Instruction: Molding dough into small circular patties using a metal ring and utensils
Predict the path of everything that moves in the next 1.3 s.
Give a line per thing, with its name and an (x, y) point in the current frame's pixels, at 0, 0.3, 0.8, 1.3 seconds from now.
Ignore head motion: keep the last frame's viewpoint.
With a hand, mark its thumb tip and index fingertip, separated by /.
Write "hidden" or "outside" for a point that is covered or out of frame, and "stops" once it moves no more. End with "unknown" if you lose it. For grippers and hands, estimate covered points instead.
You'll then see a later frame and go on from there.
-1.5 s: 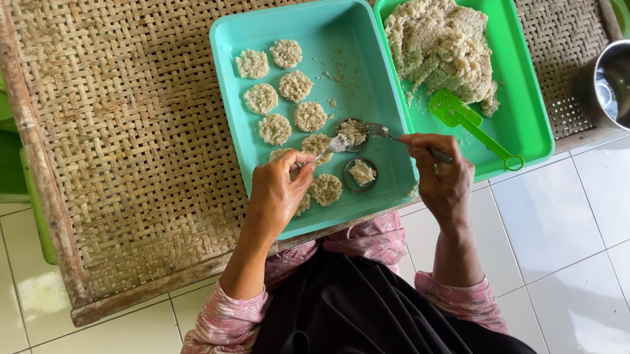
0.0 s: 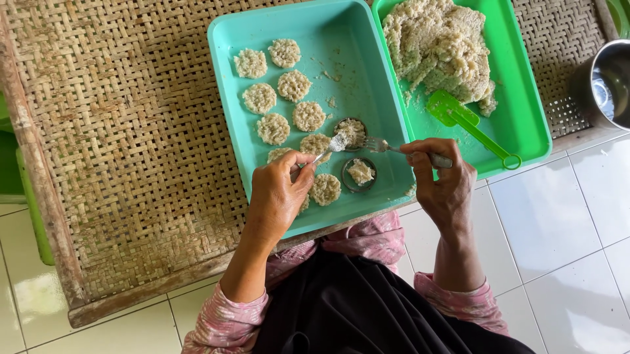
metal fork with gray handle: (402, 151) (392, 140) (393, 134) (404, 151)
right hand: (417, 148)/(415, 150) (405, 139)/(405, 141) (409, 134)/(406, 136) (416, 148)/(415, 152)

